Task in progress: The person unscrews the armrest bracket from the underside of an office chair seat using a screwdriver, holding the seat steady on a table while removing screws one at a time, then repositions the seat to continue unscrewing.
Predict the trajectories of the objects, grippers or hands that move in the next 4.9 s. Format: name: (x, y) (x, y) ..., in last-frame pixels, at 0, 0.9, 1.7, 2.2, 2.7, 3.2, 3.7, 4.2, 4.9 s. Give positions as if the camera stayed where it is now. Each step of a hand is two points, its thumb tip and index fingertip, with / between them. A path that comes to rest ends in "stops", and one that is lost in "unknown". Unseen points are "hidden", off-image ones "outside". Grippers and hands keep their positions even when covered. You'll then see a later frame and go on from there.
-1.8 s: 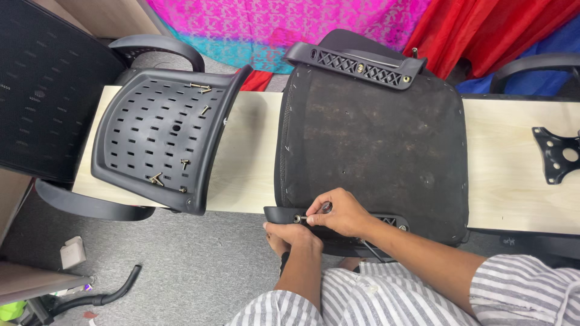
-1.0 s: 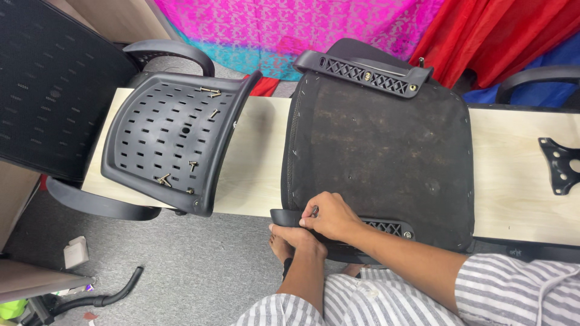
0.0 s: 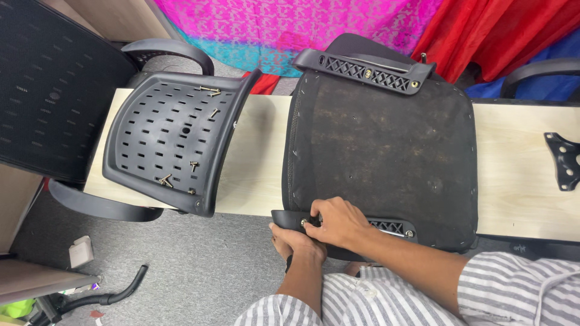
red and black screwdriver: (373, 229) (363, 218) (371, 224) (339, 200) (347, 210) (346, 224) (339, 228) (335, 220) (317, 229)
left hand: (270, 226)/(289, 220) (270, 214)/(305, 207) (271, 216)/(307, 213) (273, 214)/(303, 211) (273, 213)/(306, 209) (271, 209)/(307, 209) (271, 210)/(309, 208) (271, 211)/(307, 210) (270, 216)/(309, 210)
right hand: (309, 228)/(318, 217) (304, 217)/(308, 214) (301, 215)/(318, 216) (333, 192)/(337, 171) (340, 224)/(336, 197) (345, 241)/(341, 211) (337, 245)/(333, 216) (332, 237)/(332, 208) (328, 243)/(318, 217)

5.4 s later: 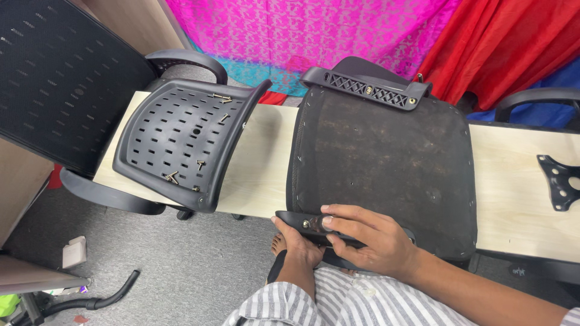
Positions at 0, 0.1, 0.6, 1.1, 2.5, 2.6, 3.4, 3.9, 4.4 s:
red and black screwdriver: (318, 224) (317, 223) (317, 213) (314, 217) (316, 220) (316, 218) (321, 209) (322, 220) (321, 226)
left hand: (274, 223)/(307, 222) (274, 222)/(308, 222) (272, 219)/(310, 218) (269, 224)/(308, 216) (265, 218)/(301, 214) (266, 217)/(303, 207) (266, 215)/(304, 210) (265, 219)/(301, 217) (265, 219)/(307, 219)
right hand: (330, 239)/(330, 223) (327, 238)/(328, 222) (316, 231)/(324, 221) (318, 234)/(312, 217) (316, 233)/(317, 215) (323, 232)/(312, 208) (317, 220)/(327, 212) (294, 230)/(336, 221) (300, 242)/(324, 230)

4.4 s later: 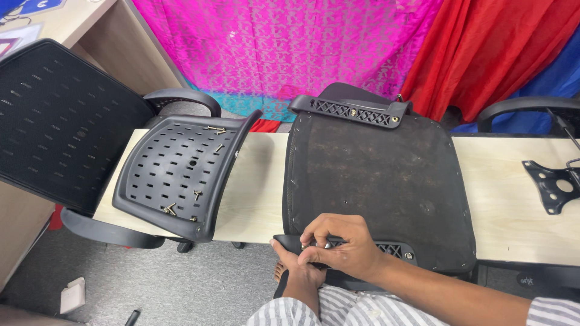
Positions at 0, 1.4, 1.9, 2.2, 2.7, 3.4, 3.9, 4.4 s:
red and black screwdriver: (321, 245) (317, 249) (312, 248) (312, 258) (287, 252) hidden hidden hidden
left hand: (270, 243)/(311, 241) (273, 238)/(312, 224) (282, 236)/(319, 223) (270, 258)/(302, 243) (272, 246)/(305, 232) (274, 246)/(305, 233) (278, 242)/(309, 230) (271, 254)/(299, 242)
right hand: (302, 261)/(325, 248) (315, 267)/(322, 245) (294, 243)/(317, 236) (291, 285)/(321, 262) (286, 258)/(282, 245) (300, 265)/(283, 242) (283, 258)/(323, 257) (276, 277)/(287, 280)

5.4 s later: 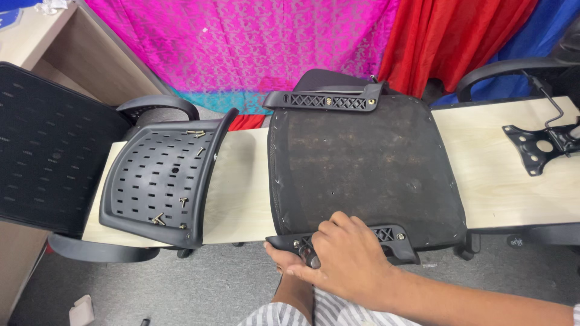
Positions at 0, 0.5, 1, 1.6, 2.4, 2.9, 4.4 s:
red and black screwdriver: (311, 257) (317, 258) (325, 285) (332, 280) (341, 282) (353, 206) (381, 104)
black chair seat with armrests: (362, 172) (363, 170) hidden hidden (371, 170) (357, 141) (360, 138)
right hand: (291, 275)/(323, 250) (315, 250)/(320, 280) (322, 271)/(321, 288) (319, 261)/(312, 286) (328, 273)/(330, 284) (365, 219)/(370, 200) (399, 80)/(416, 82)

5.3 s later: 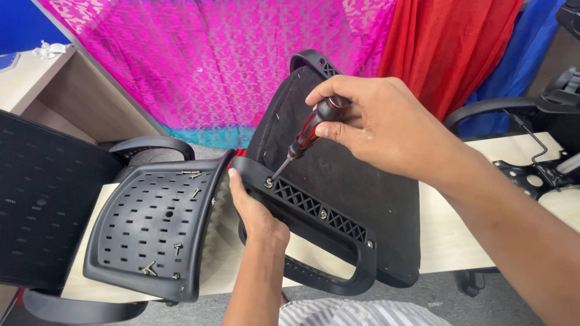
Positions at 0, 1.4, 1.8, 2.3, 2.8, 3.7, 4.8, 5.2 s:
red and black screwdriver: (306, 136) (279, 160) (291, 141) (323, 143) (321, 160) (322, 170) (321, 148) (322, 148)
black chair seat with armrests: (333, 179) (318, 174) (320, 165) (324, 160) (327, 159) (323, 160) stops
left hand: (231, 173)/(259, 160) (235, 181)/(264, 178) (239, 164)/(270, 167) (245, 155)/(272, 162) (243, 159)/(265, 159) (241, 165)/(264, 165) (239, 167)/(265, 166) (239, 170)/(265, 167)
right hand: (321, 130)/(311, 106) (269, 165)/(294, 152) (299, 149)/(296, 120) (327, 147)/(334, 130) (331, 175)/(347, 151) (329, 181)/(341, 168) (318, 144)/(357, 119) (319, 151)/(350, 115)

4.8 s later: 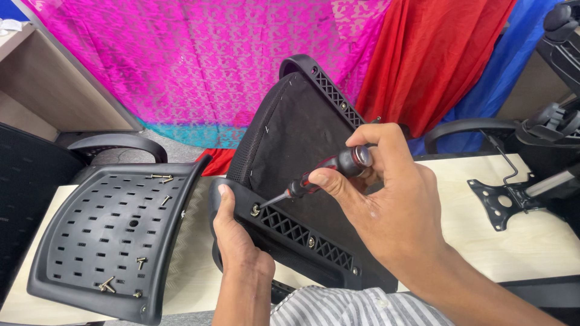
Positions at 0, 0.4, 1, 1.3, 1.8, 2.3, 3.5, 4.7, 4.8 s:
red and black screwdriver: (317, 179) (317, 178) (312, 182) (313, 183) (301, 183) (307, 178) (321, 180) (328, 188) (329, 194)
left hand: (218, 187)/(247, 184) (218, 190)/(247, 185) (218, 191)/(247, 185) (219, 190)/(247, 185) (219, 190)/(248, 183) (217, 190)/(244, 184) (236, 191)/(244, 192) (232, 194)/(245, 195) (231, 194)/(245, 195)
right hand: (314, 175)/(358, 148) (314, 181)/(350, 143) (318, 200)/(330, 136) (314, 202)/(331, 133) (294, 205)/(325, 141) (340, 176)/(330, 128) (360, 179)/(364, 154) (332, 200)/(340, 185) (338, 209)/(342, 188)

